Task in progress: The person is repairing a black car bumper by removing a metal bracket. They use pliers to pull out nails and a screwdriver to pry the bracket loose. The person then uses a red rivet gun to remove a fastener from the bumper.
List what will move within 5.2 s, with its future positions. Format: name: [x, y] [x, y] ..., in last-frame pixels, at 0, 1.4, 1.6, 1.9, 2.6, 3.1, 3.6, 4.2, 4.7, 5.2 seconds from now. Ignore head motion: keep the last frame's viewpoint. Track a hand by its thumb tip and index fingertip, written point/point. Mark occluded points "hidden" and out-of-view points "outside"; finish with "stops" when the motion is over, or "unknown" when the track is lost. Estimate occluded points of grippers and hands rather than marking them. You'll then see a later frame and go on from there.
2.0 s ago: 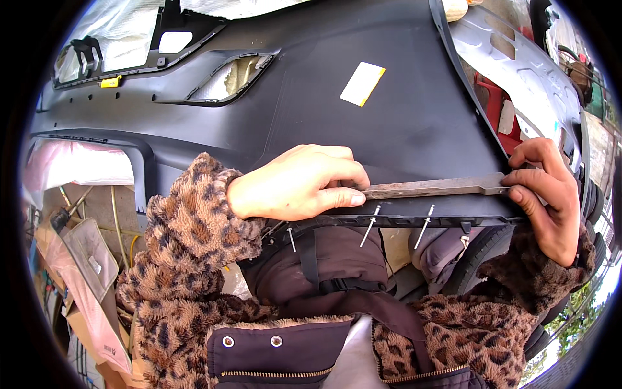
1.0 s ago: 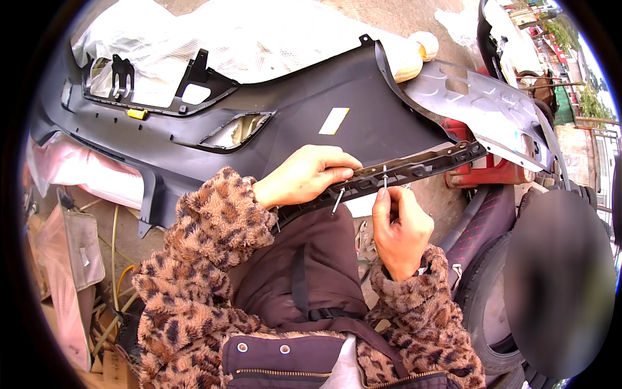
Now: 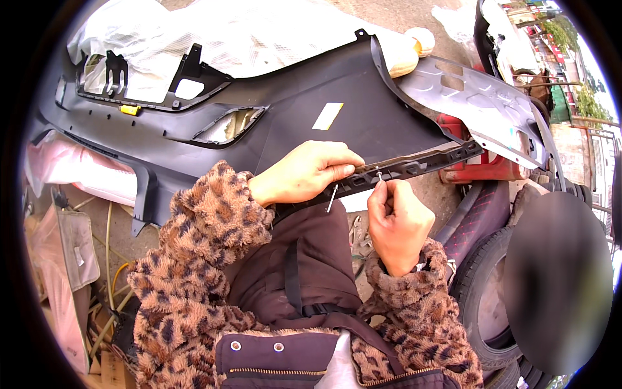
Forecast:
black car bumper: [255, 131] [251, 134] [254, 135] [249, 127] [208, 150] [216, 149] [245, 157] [255, 160] [281, 160] [336, 169]
flat metal file: [406, 158] [414, 181] [412, 180] [407, 176] hidden hidden hidden hidden hidden [469, 114]
left hand: [352, 172]/[359, 163] [370, 192]/[382, 189] [368, 193]/[380, 188] [363, 200]/[367, 180] [336, 165]/[337, 154] [338, 166]/[351, 147] [344, 175]/[358, 150] [368, 192]/[358, 141] [419, 152]/[417, 133] [412, 141]/[413, 122]
right hand: [379, 185]/[384, 195] [361, 228]/[341, 256] [354, 223]/[333, 253] [333, 211]/[318, 236] [345, 168]/[358, 177] [475, 123]/[452, 120] [475, 108]/[451, 124] [480, 98]/[455, 118] [479, 96]/[452, 110] [469, 125]/[449, 112]

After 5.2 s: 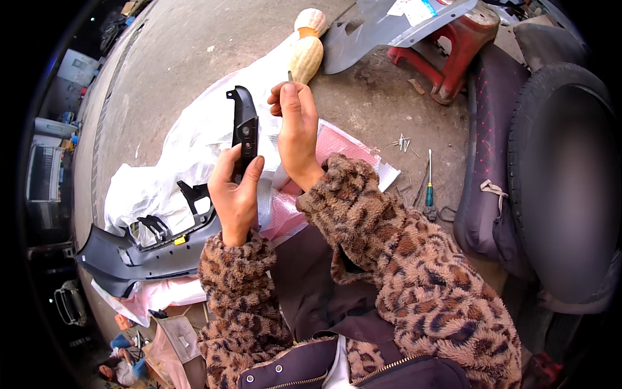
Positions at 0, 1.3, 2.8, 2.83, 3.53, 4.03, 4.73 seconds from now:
black car bumper: [199, 233] [211, 172] [196, 236] [195, 236] [194, 234] [200, 234] [268, 219]
flat metal file: [290, 78] hidden hidden hidden hidden hidden [420, 199]
silver blind rivet: hidden [380, 144] hidden hidden hidden [292, 136] [238, 138]
left hand: [262, 157]/[252, 145] [275, 171]/[259, 154] [296, 150]/[283, 128] [296, 150]/[283, 129] [296, 151]/[285, 128] [297, 152]/[284, 129] [263, 145]/[251, 124]
right hand: [296, 87]/[277, 98] [381, 144]/[382, 141] [296, 152]/[299, 148] [295, 150]/[299, 145] [289, 151]/[303, 146] [309, 163]/[324, 154] [407, 273]/[410, 276]

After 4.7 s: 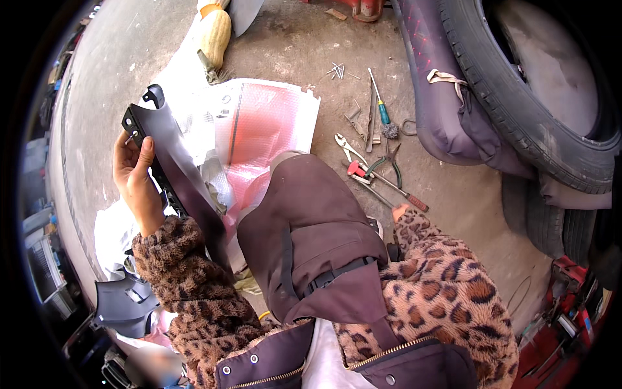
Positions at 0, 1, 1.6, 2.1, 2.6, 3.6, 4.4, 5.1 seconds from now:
black car bumper: [185, 199] [188, 197] [150, 273] [153, 240] [164, 248] [164, 279] [154, 253] [158, 253]
red long-handled rivet gun: [363, 175] [357, 187] [378, 104] [311, 49] hidden [144, 205] [214, 177] [215, 182]
silver blind rivet: [129, 139] [131, 143] [153, 126] [183, 102] [178, 94] hidden [187, 135] [189, 135]
left hand: [149, 133]/[139, 121] [146, 136]/[135, 123] [168, 125]/[154, 109] [189, 113]/[171, 95] [186, 106]/[168, 88] [171, 122]/[156, 101] [194, 147]/[176, 126] [195, 150]/[176, 124]
right hand: [394, 207]/[398, 209] [365, 197]/[368, 190] [392, 136]/[388, 125] [392, 65]/[385, 34] unknown

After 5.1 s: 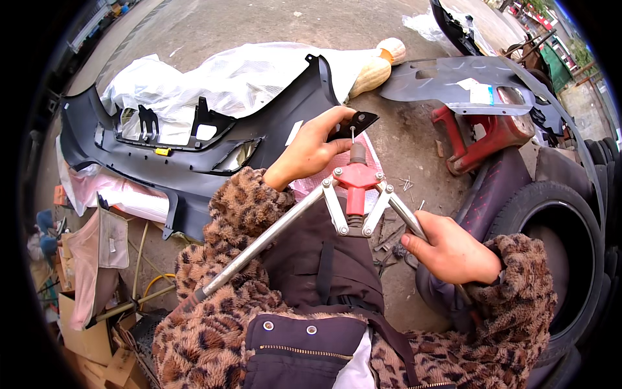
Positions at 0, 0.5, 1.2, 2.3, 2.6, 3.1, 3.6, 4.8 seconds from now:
black car bumper: [222, 156] [223, 156] [223, 155] [229, 154] [229, 156] [231, 157] [232, 155] [241, 152]
red long-handled rivet gun: [357, 183] [355, 183] [353, 190] [355, 192] [355, 194] [355, 194] [366, 210] [359, 220]
silver blind rivet: [353, 134] [354, 135] [353, 139] [356, 142] [356, 145] [356, 146] [361, 161] [360, 166]
left hand: [344, 145]/[356, 119] [344, 144]/[356, 121] [348, 150]/[357, 124] [351, 151]/[356, 126] [351, 154]/[356, 128] [351, 155]/[358, 129] [351, 168]/[362, 144] [353, 172]/[360, 148]
right hand: [405, 239]/[410, 235] [404, 239]/[407, 237] [403, 247]/[410, 243] [403, 247]/[410, 243] [404, 249]/[414, 247] [404, 249]/[413, 246] [415, 262]/[418, 257] [404, 266]/[408, 259]

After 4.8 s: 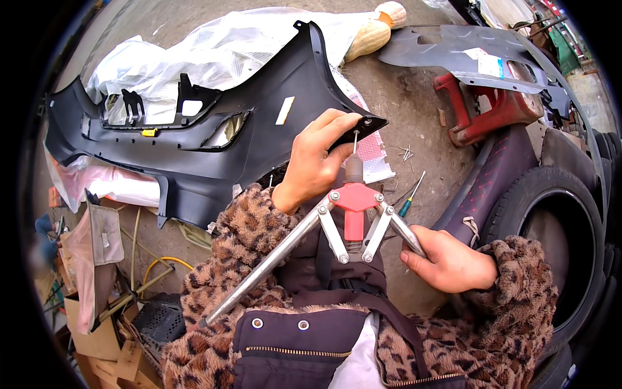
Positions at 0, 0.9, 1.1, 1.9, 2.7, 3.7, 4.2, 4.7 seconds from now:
black car bumper: [216, 131] [225, 146] [225, 152] [227, 153] [209, 135] [200, 148] [195, 135] [202, 140]
red long-handled rivet gun: [355, 202] [352, 261] [355, 279] [343, 293] [365, 249] [478, 204] [480, 215] [441, 232]
silver blind rivet: [356, 141] [354, 180] [353, 189] [350, 183] [353, 98] [345, 101] [340, 97] [346, 97]
left hand: [347, 148]/[356, 120] [348, 183]/[357, 160] [350, 194]/[359, 172] [346, 186]/[352, 166] [345, 119]/[343, 88] [344, 112]/[340, 82] [334, 117]/[325, 83] [129, 222]/[135, 198]
right hand: [404, 257]/[408, 248] [399, 301]/[409, 291] [403, 312]/[410, 299] [378, 303]/[381, 286] [380, 265]/[389, 250] [449, 255]/[442, 252] [454, 265]/[444, 259] [429, 259]/[425, 244]

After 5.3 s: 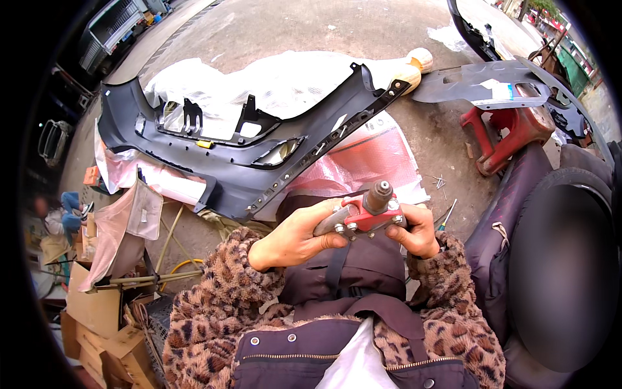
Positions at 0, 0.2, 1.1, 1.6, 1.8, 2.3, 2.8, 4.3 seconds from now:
red long-handled rivet gun: [367, 214] [350, 222] [354, 231] [363, 212] [384, 195] [387, 175] [384, 162] [431, 216]
left hand: [346, 247]/[357, 202] [339, 255]/[348, 208] [343, 246]/[361, 213] [355, 238]/[370, 201] [367, 229]/[385, 193] [373, 206]/[383, 180] [363, 163]/[378, 170] [408, 250]/[410, 200]
right hand: [384, 233]/[384, 218] [371, 238]/[366, 221] [365, 233]/[350, 221] [403, 209]/[414, 192] [407, 189]/[426, 180] [418, 158]/[420, 146] [400, 129]/[411, 133] [467, 207]/[476, 205]

